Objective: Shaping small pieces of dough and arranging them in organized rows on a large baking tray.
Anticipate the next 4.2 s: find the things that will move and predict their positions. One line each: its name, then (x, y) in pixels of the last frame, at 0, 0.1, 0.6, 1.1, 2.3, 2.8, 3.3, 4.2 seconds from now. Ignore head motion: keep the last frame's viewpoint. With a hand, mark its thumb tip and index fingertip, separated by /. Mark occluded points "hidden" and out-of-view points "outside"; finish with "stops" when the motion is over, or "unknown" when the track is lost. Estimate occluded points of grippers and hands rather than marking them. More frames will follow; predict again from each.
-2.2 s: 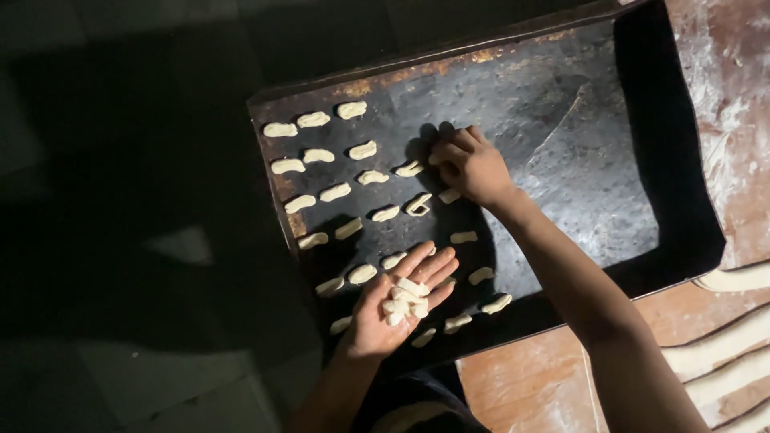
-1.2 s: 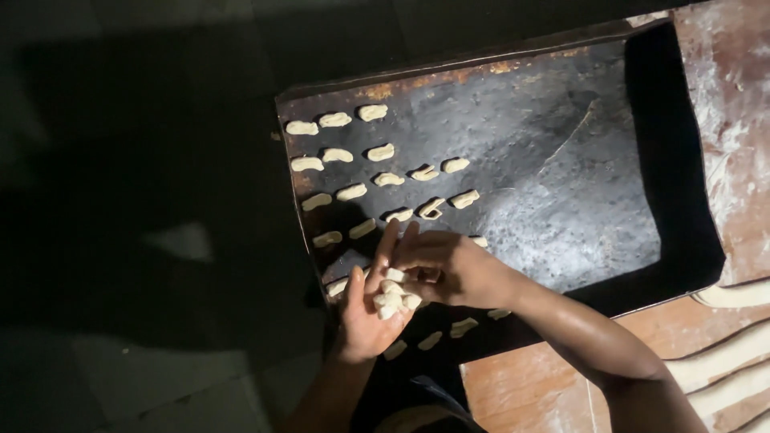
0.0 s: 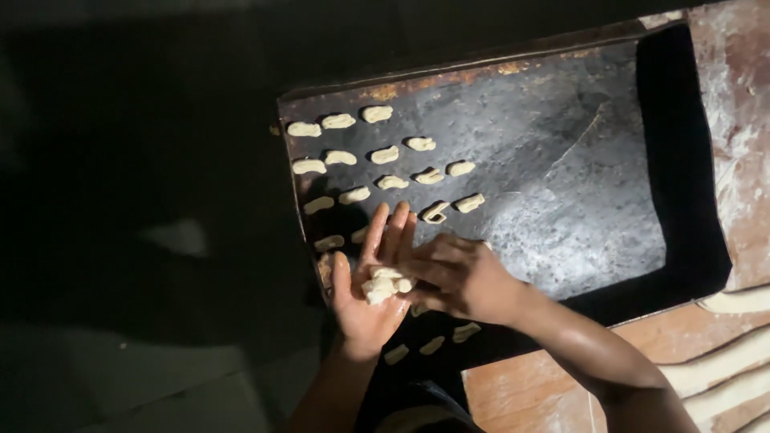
handful of small dough pieces: (383, 286) (381, 285) (371, 292) (371, 288) (393, 252) (398, 251) (396, 246) (410, 261)
small oblong dough piece: (404, 285) (401, 283) (411, 115) (415, 93) (404, 102) stops
small oblong dough piece: hidden hidden hidden hidden (409, 245) (456, 78) (458, 68) (440, 101)
left hand: (332, 253)/(387, 207) (335, 255)/(388, 208) (325, 260)/(377, 217) (331, 256)/(382, 212) (378, 251)/(387, 228) (392, 257)/(384, 225) (396, 260)/(386, 222) (420, 266)/(396, 221)
right hand: (415, 300)/(405, 270) (413, 298)/(401, 267) (419, 123)/(414, 105) (418, 107)/(413, 94) (422, 259)/(420, 240) (468, 102)/(463, 80) (464, 79)/(464, 64) (448, 229)/(437, 225)

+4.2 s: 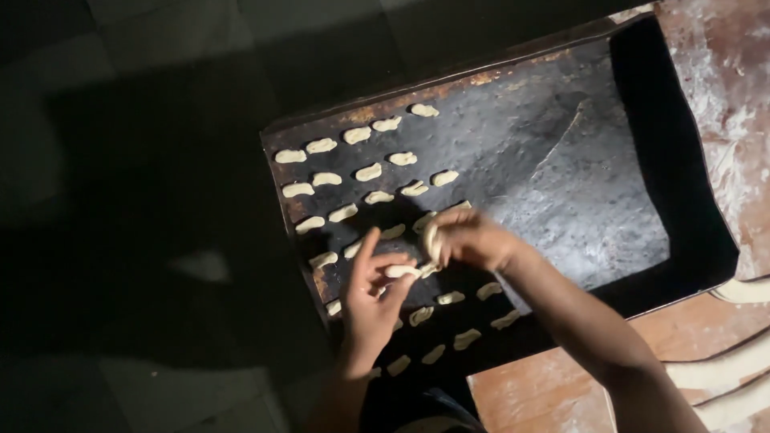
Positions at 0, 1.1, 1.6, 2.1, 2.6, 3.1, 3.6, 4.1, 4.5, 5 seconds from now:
handful of small dough pieces: (402, 272) (329, 320) (406, 395) outside hidden hidden hidden hidden hidden hidden
small oblong dough piece: hidden hidden hidden hidden hidden hidden (540, 346) (514, 298) stops
left hand: (413, 277)/(384, 234) (342, 337)/(342, 302) (415, 357)/(407, 325) outside/(586, 408) outside outside/(576, 425) (516, 394)/(515, 376) (454, 367)/(447, 337) (451, 367)/(446, 334) (460, 371)/(457, 338)
right hand: (441, 236)/(430, 233) (566, 355)/(594, 331) (550, 365)/(558, 351) outside outside outside (570, 368)/(563, 358) (534, 308)/(530, 302) (510, 281)/(506, 272) (574, 331)/(583, 314)

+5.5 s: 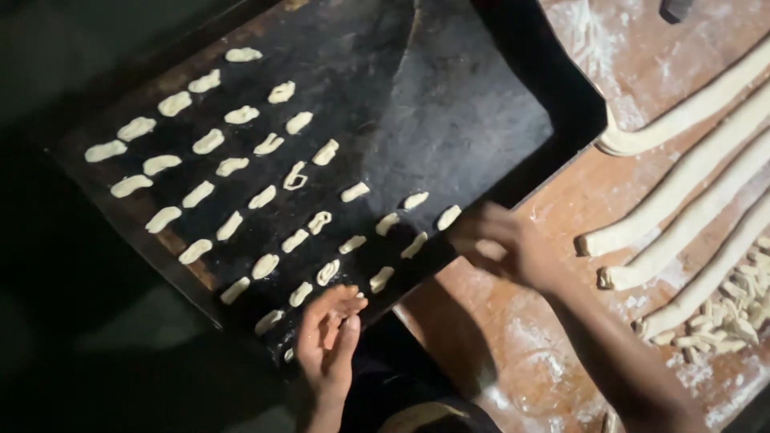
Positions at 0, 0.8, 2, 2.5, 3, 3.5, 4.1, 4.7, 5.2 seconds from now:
small oblong dough piece: hidden hidden hidden hidden hidden hidden hidden (344, 156) (320, 138)
small oblong dough piece: hidden hidden hidden hidden hidden hidden hidden (332, 280) (318, 218)
left hand: (356, 322)/(343, 291) (350, 323)/(333, 291) (373, 258)/(362, 250) (478, 359)/(486, 343) outside/(591, 423) (543, 358)/(550, 357) (420, 347)/(424, 317) (357, 288)/(353, 246) (343, 244)/(313, 209)
right hand: (470, 247)/(460, 239) (461, 244)/(453, 231) outside outside/(704, 432) outside (590, 407)/(603, 385) (436, 354)/(425, 333) (385, 178)/(373, 165) (353, 248)/(343, 222)

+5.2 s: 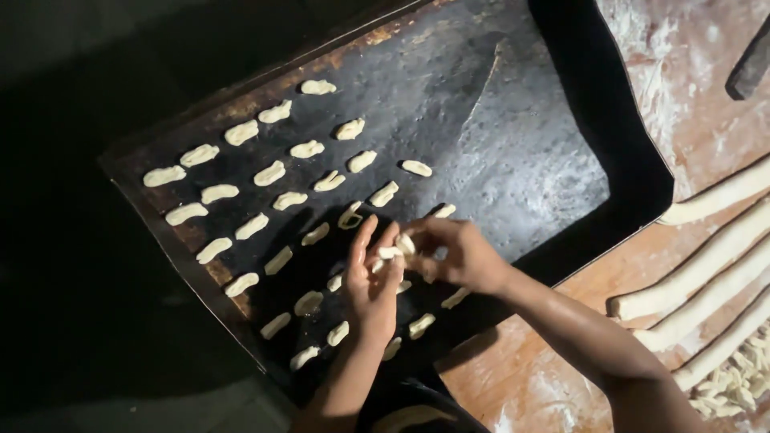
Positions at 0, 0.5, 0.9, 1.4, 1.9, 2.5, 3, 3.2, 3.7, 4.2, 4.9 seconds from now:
small oblong dough piece: (405, 244) (404, 147) (388, 142) stops
small layered dough piece: (389, 253) (362, 239) (377, 183) (373, 114) stops
small oblong dough piece: hidden (344, 257) (366, 211) (375, 194) (383, 179) (322, 62) (327, 66) (333, 67) (349, 53) (336, 98) (336, 98)
left hand: (403, 262)/(377, 224) (381, 245)/(349, 207) (395, 220)/(361, 160) (372, 178)/(354, 145) (327, 203)/(308, 170) (336, 243)/(314, 209) (337, 248)/(316, 213) (334, 251)/(314, 213) (339, 254)/(320, 218) (333, 275)/(310, 238) (451, 324)/(464, 300)
right hand: (414, 268)/(405, 241) (418, 168)/(403, 145) (397, 186)/(389, 170) (411, 156)/(406, 136) (408, 188)/(402, 174) (379, 95)/(369, 75) (381, 96)/(373, 65) (385, 91)/(376, 69) (395, 91)/(386, 62) (396, 155)/(386, 144) (633, 429)/(649, 417)

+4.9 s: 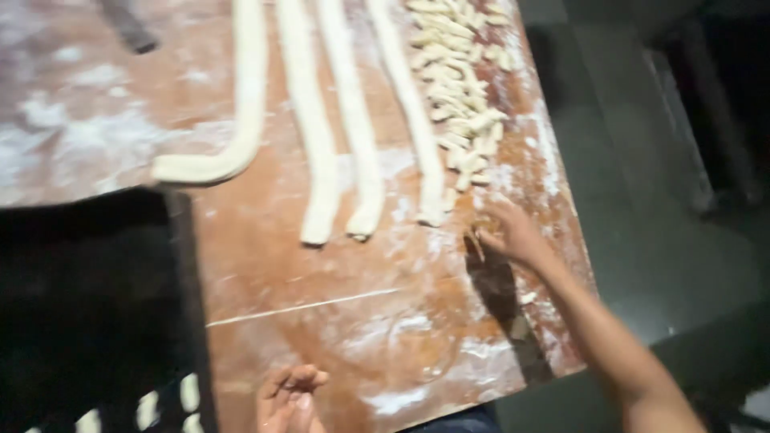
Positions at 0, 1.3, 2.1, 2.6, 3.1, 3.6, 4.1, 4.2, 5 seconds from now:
handful of cut dough pieces: hidden (444, 178) outside outside outside outside outside outside outside
small oblong dough piece: hidden hidden hidden hidden hidden hidden (188, 383) (192, 379) outside
left hand: (299, 396)/(285, 366) (407, 210)/(408, 190) outside outside outside outside outside/(163, 422) outside/(153, 430) outside/(133, 395)
right hand: (478, 227)/(475, 205) (448, 178)/(429, 161) outside outside (206, 425)/(194, 420) outside/(172, 432) (223, 359)/(212, 349) (224, 351)/(214, 341) (179, 397)/(164, 382)

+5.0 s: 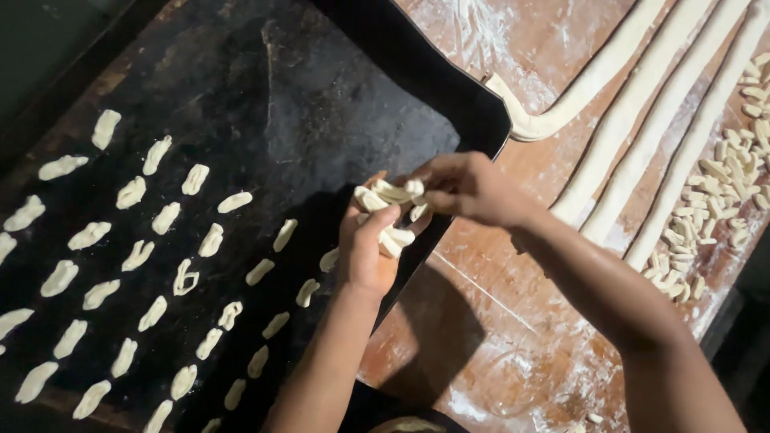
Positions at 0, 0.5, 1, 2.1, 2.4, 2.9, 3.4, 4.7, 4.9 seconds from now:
handful of cut dough pieces: (386, 214) (358, 226) (346, 240) (389, 243) (376, 248) (355, 258) (357, 282) (335, 268) (348, 257)
small folded dough piece: (414, 188) (451, 147) (454, 143) (436, 182) (433, 169) stops
small oblong dough piece: hidden hidden hidden hidden hidden (346, 238) (342, 237) (363, 216) hidden
left hand: (398, 211)/(388, 170) (369, 220)/(356, 185) (356, 234)/(342, 197) (397, 239)/(399, 197) (382, 248)/(383, 199) (362, 258)/(362, 206) (359, 288)/(359, 218) (332, 255)/(318, 218) (352, 242)/(342, 193)
right hand: (424, 204)/(414, 184) (456, 150)/(452, 141) (466, 139)/(463, 127) (451, 179)/(444, 174) (464, 152)/(451, 145) (463, 137)/(463, 131) (363, 259)/(346, 229) (381, 220)/(357, 200) (368, 223)/(346, 195)

